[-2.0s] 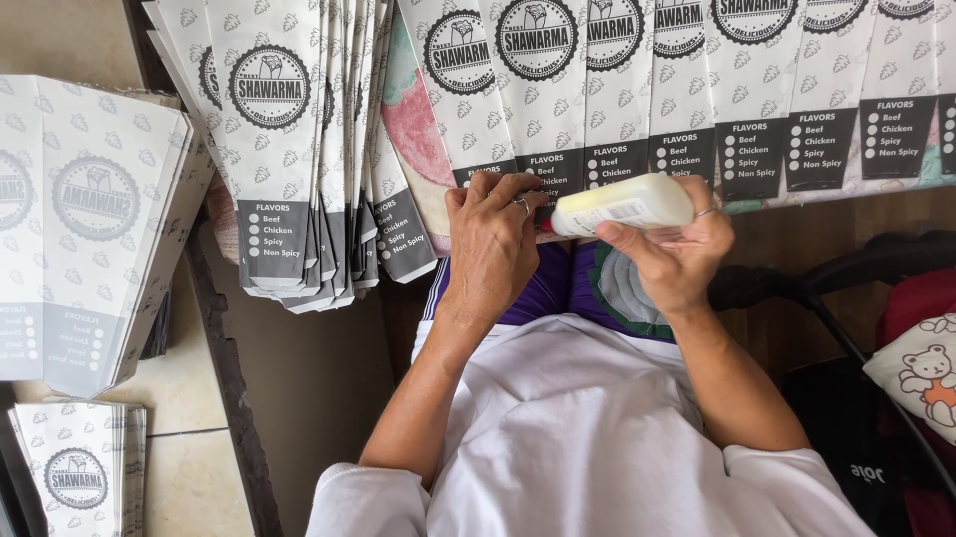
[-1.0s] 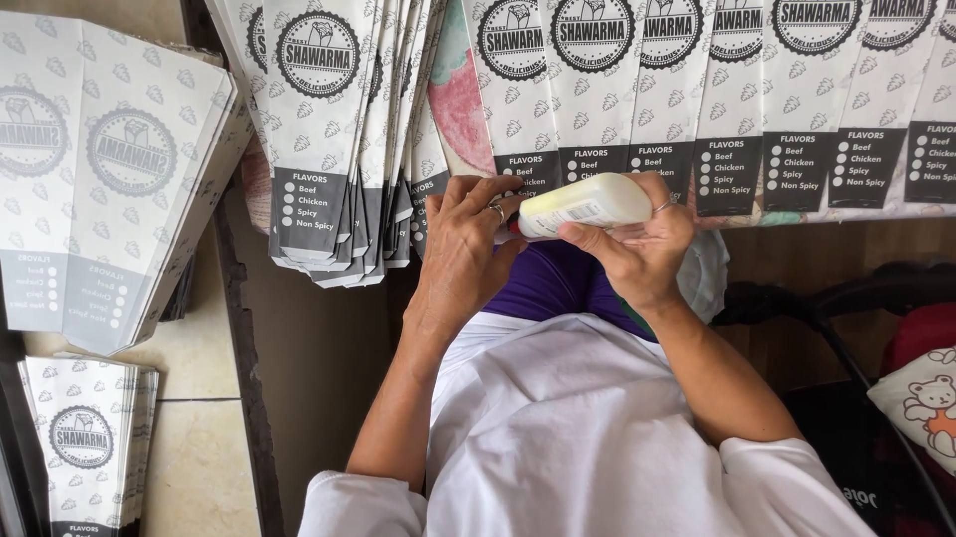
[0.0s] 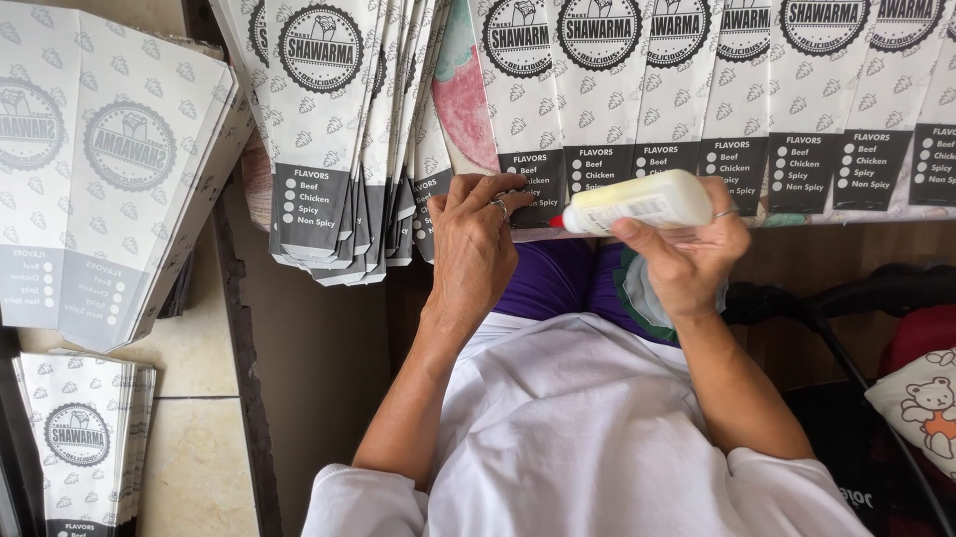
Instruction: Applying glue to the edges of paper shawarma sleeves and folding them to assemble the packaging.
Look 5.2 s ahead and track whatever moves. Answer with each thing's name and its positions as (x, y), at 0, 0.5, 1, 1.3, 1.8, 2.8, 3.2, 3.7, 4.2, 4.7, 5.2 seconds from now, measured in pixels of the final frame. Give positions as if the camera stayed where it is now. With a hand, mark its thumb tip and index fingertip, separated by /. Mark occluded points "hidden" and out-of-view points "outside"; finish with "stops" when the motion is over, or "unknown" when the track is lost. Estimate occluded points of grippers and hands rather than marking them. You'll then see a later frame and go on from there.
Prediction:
white glue bottle with red tip: (639, 204) outside outside outside stops
paper shawarma sleeve: (523, 82) (556, 68) stops
paper shawarma sleeve: (940, 75) (940, 75) (940, 75) (940, 75) (940, 75) (940, 75) (940, 75) (940, 75) (940, 75) outside outside
left hand: (502, 213)/(532, 203) (574, 183)/(614, 174) outside outside outside outside outside outside outside outside (939, 204)/(955, 200)
right hand: (625, 217)/(666, 191) outside outside outside outside outside outside outside outside outside outside

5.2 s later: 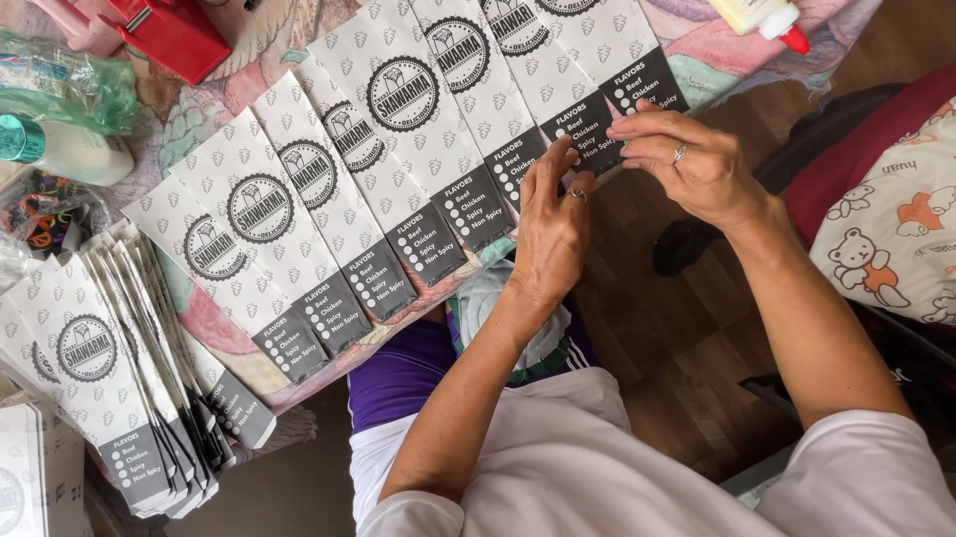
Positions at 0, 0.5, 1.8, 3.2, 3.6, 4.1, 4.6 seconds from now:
paper shawarma sleeve: (476, 97) (476, 97) (476, 97) (493, 115) (491, 107) (490, 105) (482, 113)
left hand: (584, 186)/(586, 179) (577, 171)/(577, 175) (565, 183)/(571, 160) (520, 210)/(516, 204) (509, 218)/(515, 194) (534, 208)/(519, 198) (475, 257)/(472, 246)
right hand: (618, 159)/(618, 151) (611, 142)/(622, 145) (619, 131)/(614, 132) (555, 183)/(572, 184) (554, 165)/(563, 176) (530, 178)/(554, 170) (505, 223)/(501, 206)

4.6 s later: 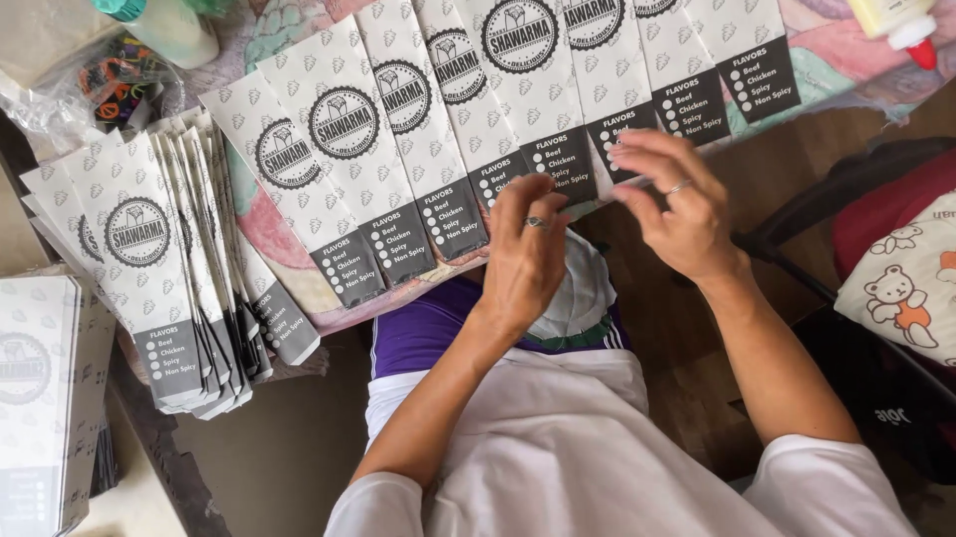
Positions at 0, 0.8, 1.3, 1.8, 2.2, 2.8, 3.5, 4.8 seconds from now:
paper shawarma sleeve: (474, 107) (474, 107) (474, 107) (474, 107) (474, 107) (476, 116) (485, 124) (482, 121)
left hand: (566, 215)/(567, 203) (568, 208)/(561, 215) (563, 212)/(555, 215) (587, 199)/(561, 189) (566, 210)/(554, 200) (513, 241)/(502, 230) (511, 230)/(501, 240) (501, 232)/(498, 223)
right hand: (610, 184)/(613, 166) (595, 192)/(599, 196) (575, 186)/(600, 175) (588, 174)/(597, 168) (573, 177)/(591, 166) (533, 231)/(527, 214) (529, 212)/(544, 218) (533, 197)/(525, 190)

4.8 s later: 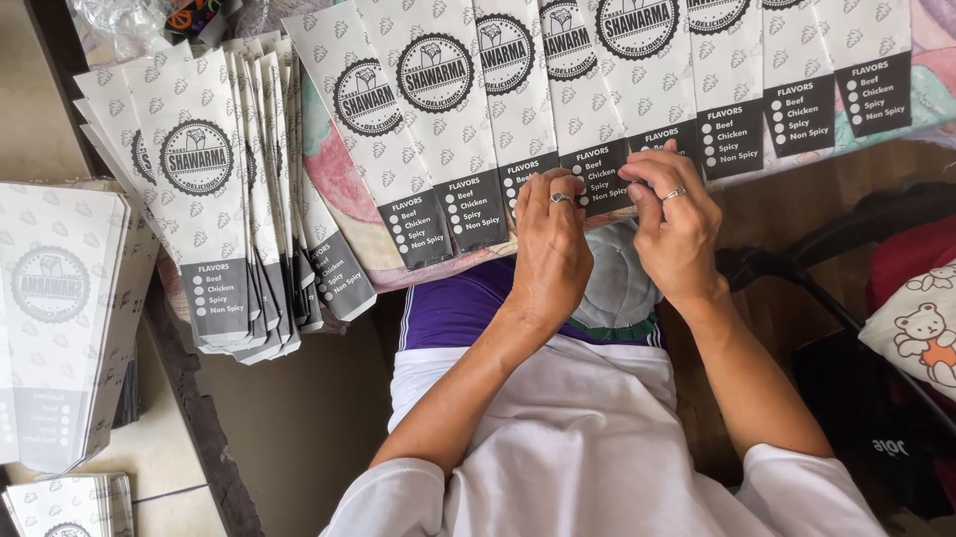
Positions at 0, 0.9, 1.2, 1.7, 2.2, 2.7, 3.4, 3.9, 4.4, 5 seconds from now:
left hand: (577, 210)/(579, 201) (523, 238)/(526, 237) (528, 225)/(520, 236) (520, 233)/(514, 235) (532, 223)/(518, 218) (469, 258)/(461, 245) (469, 247)/(464, 253) (461, 246)/(450, 254) (465, 242)/(455, 237) (461, 262)/(458, 256)
right hand: (632, 177)/(625, 168) (561, 223)/(559, 222) (556, 212)/(568, 218) (550, 202)/(561, 199) (558, 198)/(558, 197) (487, 249)/(481, 236) (493, 234)/(499, 239) (481, 228)/(488, 216) (486, 225)/(483, 217) (492, 221)/(480, 214)

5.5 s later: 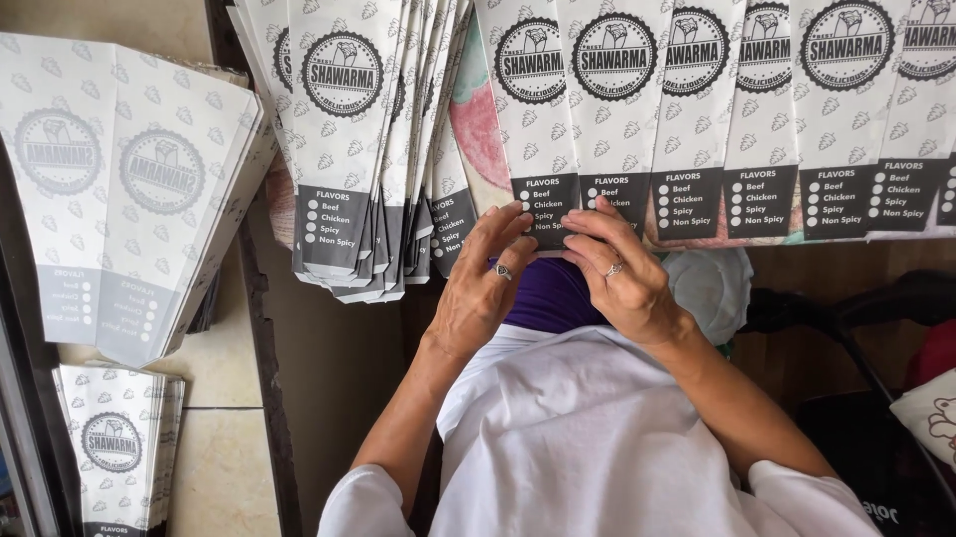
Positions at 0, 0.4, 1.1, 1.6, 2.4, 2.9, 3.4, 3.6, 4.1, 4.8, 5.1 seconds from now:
left hand: (532, 251)/(532, 241) (529, 242)/(524, 242) (517, 233)/(517, 235) (535, 233)/(521, 225) (525, 240)/(529, 225) (681, 328)/(704, 276) (649, 305)/(667, 291) (632, 293)/(653, 287) (664, 296)/(647, 284) (684, 285)/(687, 265) (604, 274)/(614, 273)
right hand: (562, 244)/(562, 238) (565, 235)/(569, 237) (569, 222)/(572, 216) (563, 226)/(571, 214) (581, 229)/(580, 216) (695, 323)/(701, 296) (715, 358)/(720, 331) (734, 338)/(759, 312) (709, 313)/(725, 318) (705, 292)/(712, 283) (696, 295)/(713, 302)

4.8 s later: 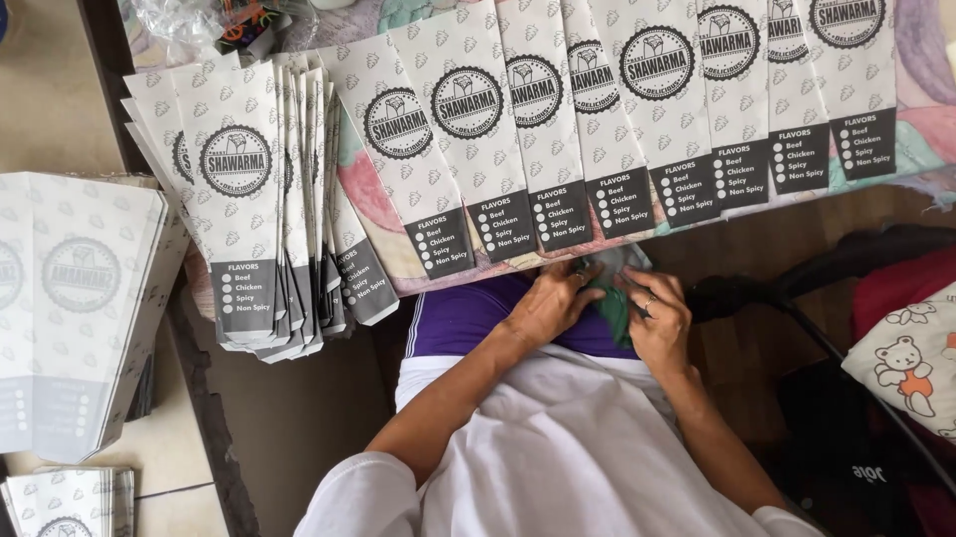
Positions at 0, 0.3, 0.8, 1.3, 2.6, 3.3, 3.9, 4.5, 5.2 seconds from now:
paper shawarma sleeve: (409, 158) (409, 158) (409, 158) (407, 155) (461, 102) hidden hidden hidden hidden
paper shawarma sleeve: (854, 57) (854, 57) (854, 57) (857, 49) (570, 136) (501, 136) (483, 139) (475, 95) (498, 107)
left hand: (601, 288)/(600, 269) (532, 291)/(540, 289) (580, 318)/(580, 277) (467, 205)/(438, 159) (544, 141)/(472, 94) (509, 125)/(436, 94) (479, 147)/(431, 122) (487, 119)/(444, 104) (499, 109)/(450, 71)
right hand: (618, 291)/(620, 282) (607, 295)/(623, 298) (616, 318)/(625, 289) (799, 148)/(847, 103) (584, 127)/(648, 68) (532, 153)/(557, 78) (482, 165)/(523, 118) (546, 76)/(542, 62) (584, 172)/(666, 58)

